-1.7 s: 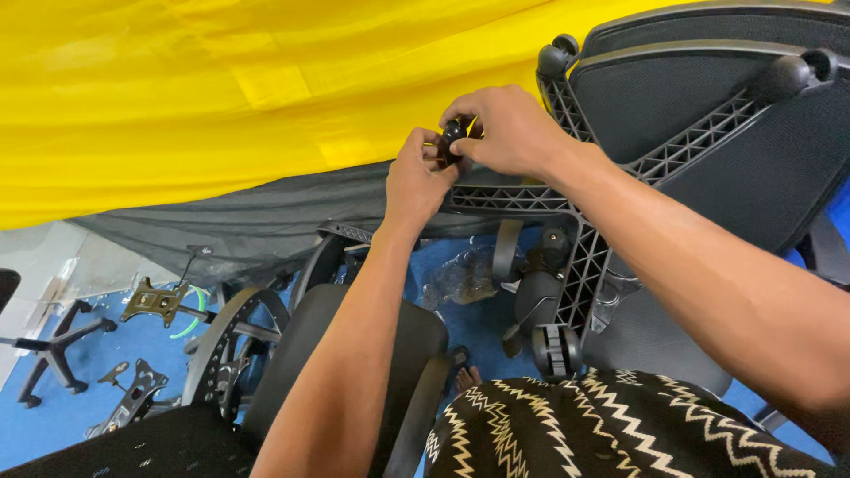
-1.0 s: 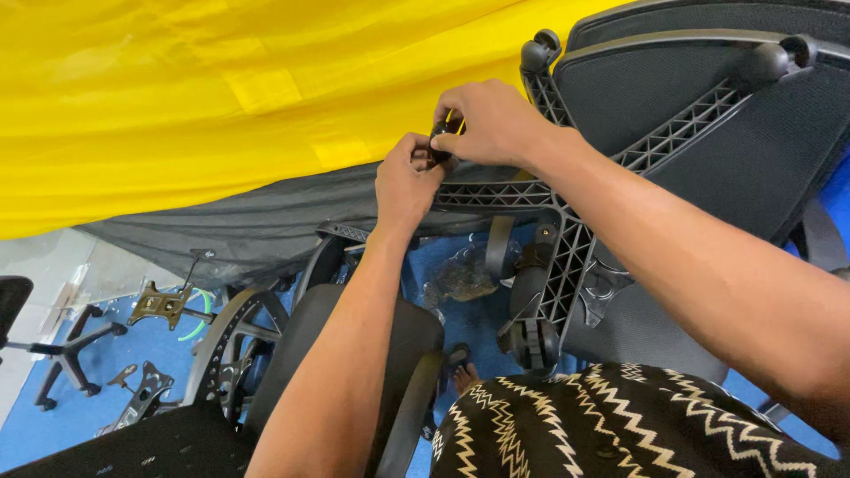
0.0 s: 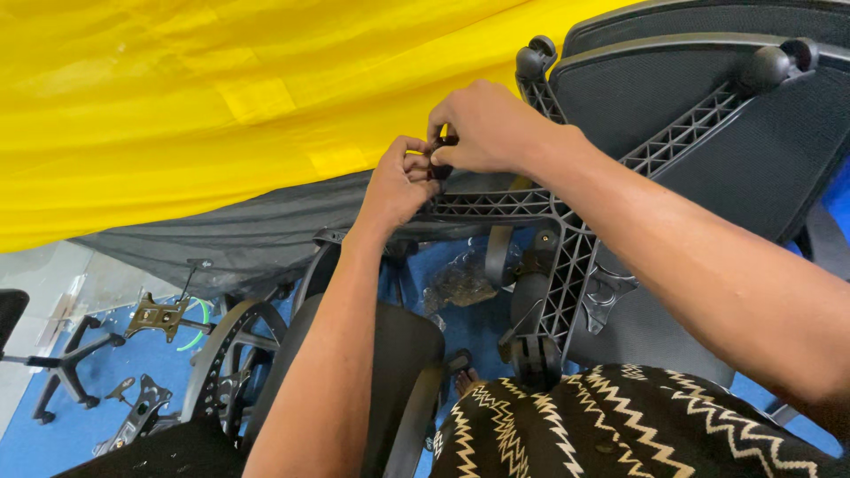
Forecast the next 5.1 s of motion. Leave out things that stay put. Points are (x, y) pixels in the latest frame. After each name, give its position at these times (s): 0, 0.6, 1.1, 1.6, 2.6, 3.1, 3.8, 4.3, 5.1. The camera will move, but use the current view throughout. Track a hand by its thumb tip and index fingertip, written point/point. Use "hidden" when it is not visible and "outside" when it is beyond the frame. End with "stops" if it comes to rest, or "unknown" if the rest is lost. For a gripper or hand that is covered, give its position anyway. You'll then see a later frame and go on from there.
black-handled screwdriver: (441, 158) (435, 165) (435, 166) (435, 173) (436, 163) (438, 160) (439, 164) (442, 153) (528, 108)
left hand: (446, 185)/(433, 150) (459, 185)/(431, 163) (459, 187)/(440, 158) (449, 193)/(434, 162) (451, 182)/(433, 162) (437, 187)/(428, 165) (441, 188)/(432, 156) (458, 174)/(442, 143) (520, 149)/(515, 128)
right hand: (437, 159)/(437, 141) (427, 151)/(465, 143) (424, 150)/(469, 139) (431, 165)/(460, 148) (432, 162)/(465, 143) (434, 170)/(451, 136) (440, 169)/(443, 147) (446, 144)/(453, 128) (532, 101)/(538, 66)

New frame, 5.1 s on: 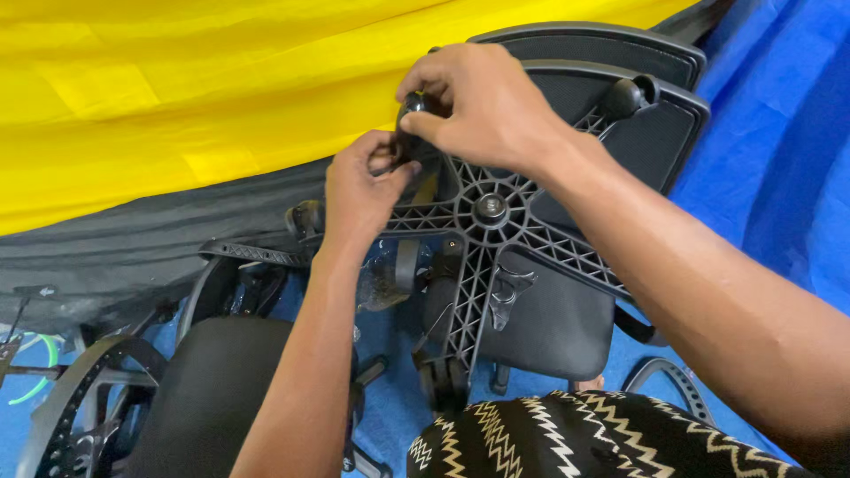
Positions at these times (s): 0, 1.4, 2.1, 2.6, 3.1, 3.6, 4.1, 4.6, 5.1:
black-handled screwdriver: (410, 130) (455, 154) (465, 155) (503, 158) (515, 143) (512, 151) (501, 147) (485, 154) (487, 120)
left hand: (412, 168)/(402, 149) (476, 181)/(471, 157) (496, 173)/(484, 133) (505, 190)/(511, 186) (518, 168)/(503, 148) (521, 179)/(501, 155) (514, 172)/(506, 146) (500, 189)/(476, 168) (485, 151)/(481, 134)
right hand: (414, 125)/(411, 91) (452, 147)/(471, 123) (468, 154)/(459, 131) (502, 131)/(500, 113) (505, 128)/(529, 119) (516, 134)/(544, 120) (494, 129)/(489, 112) (485, 147)/(524, 126) (485, 90)/(485, 74)

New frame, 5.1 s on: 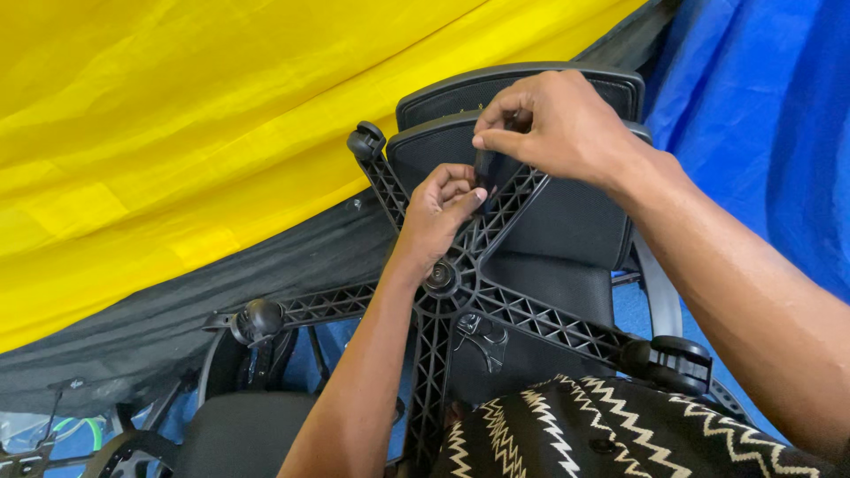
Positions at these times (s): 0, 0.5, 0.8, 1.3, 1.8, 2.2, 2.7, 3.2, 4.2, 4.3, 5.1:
black-handled screwdriver: (485, 167) (456, 166) (435, 176) (409, 189) (408, 208) (408, 208) (412, 202) (410, 204) (410, 196) (409, 202) (413, 197)
left hand: (481, 194)/(478, 178) (462, 206)/(452, 182) (441, 223)/(442, 201) (420, 232)/(415, 212) (418, 235)/(417, 235) (418, 232)/(420, 240) (421, 233)/(424, 239) (427, 230)/(414, 213) (416, 215)/(421, 211) (421, 219)/(413, 203) (420, 208)/(417, 198)
right hand: (485, 142)/(484, 128) (459, 161)/(448, 126) (430, 163)/(418, 125) (411, 177)/(392, 148) (403, 199)/(386, 177) (402, 194)/(391, 176) (416, 191)/(406, 170) (400, 186)/(398, 171) (401, 182)/(403, 167) (405, 195)/(429, 182) (415, 192)/(410, 176)

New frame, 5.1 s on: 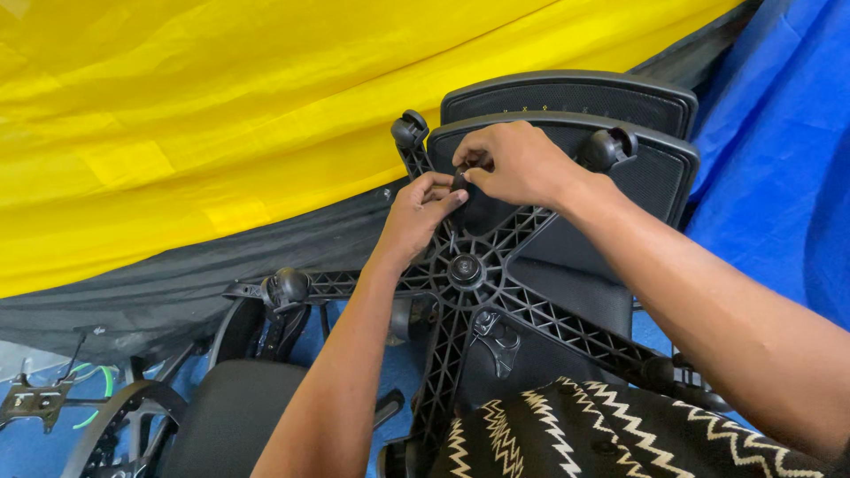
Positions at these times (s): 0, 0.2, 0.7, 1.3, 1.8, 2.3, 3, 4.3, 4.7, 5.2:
black-handled screwdriver: (460, 183) (464, 190) (480, 204) (481, 203) (489, 210) (488, 210) (489, 208) (484, 202) (484, 214) (492, 206)
left hand: (463, 196)/(461, 186) (465, 199)/(470, 188) (482, 220)/(487, 202) (477, 208)/(486, 204) (477, 219)/(488, 208) (483, 223)/(488, 211) (486, 230)/(491, 214) (483, 225)/(482, 204) (489, 230)/(478, 206) (483, 223)/(490, 205)
right hand: (466, 177)/(461, 161) (470, 184)/(485, 172) (491, 210)/(503, 190) (476, 202)/(520, 210) (497, 224)/(508, 208) (495, 223)/(500, 206) (497, 215)/(507, 198) (479, 217)/(503, 190) (491, 201)/(525, 222) (485, 225)/(503, 201)

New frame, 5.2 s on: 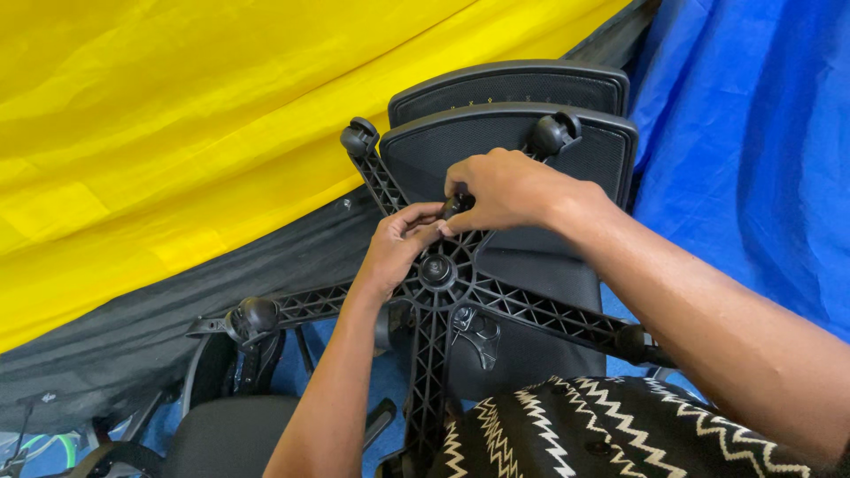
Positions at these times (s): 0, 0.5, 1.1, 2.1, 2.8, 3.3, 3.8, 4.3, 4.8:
black-handled screwdriver: (452, 210) (453, 215) (455, 219) (445, 222) (449, 217) (453, 221) (459, 209) (470, 159) (491, 177)
left hand: (445, 227)/(449, 207) (451, 235)/(453, 214) (453, 237)/(455, 219) (443, 251)/(442, 229) (453, 237)/(447, 211) (458, 239)/(458, 213) (452, 232)/(442, 214) (450, 219)/(456, 206) (487, 232)/(484, 210)
right hand: (446, 231)/(461, 204) (451, 221)/(473, 215) (456, 215)/(498, 229) (454, 223)/(448, 205) (456, 222)/(453, 193) (457, 223)/(474, 205) (460, 197)/(485, 187) (490, 138)/(494, 124) (510, 154)/(491, 131)

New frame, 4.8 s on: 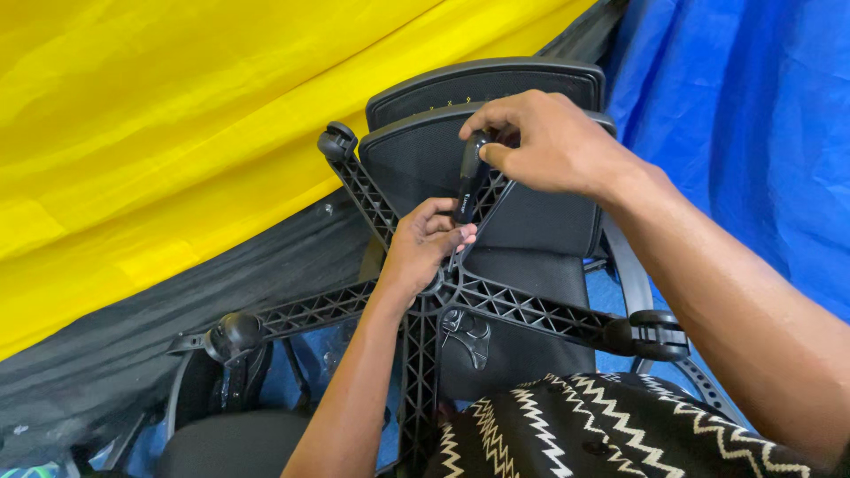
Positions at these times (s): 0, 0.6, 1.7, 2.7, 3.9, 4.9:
black-handled screwdriver: (470, 177) (460, 212) (450, 200) (458, 204) (454, 201) (448, 201)
left hand: (470, 231)/(465, 209) (469, 251)/(461, 227) (462, 226)/(459, 216) (466, 229)/(470, 227) (464, 220)/(456, 210) (464, 223)/(452, 211)
right hand: (487, 152)/(467, 130) (476, 196)/(454, 176) (445, 191)/(449, 169) (459, 201)/(448, 175) (455, 196)/(441, 173) (458, 197)/(438, 177)

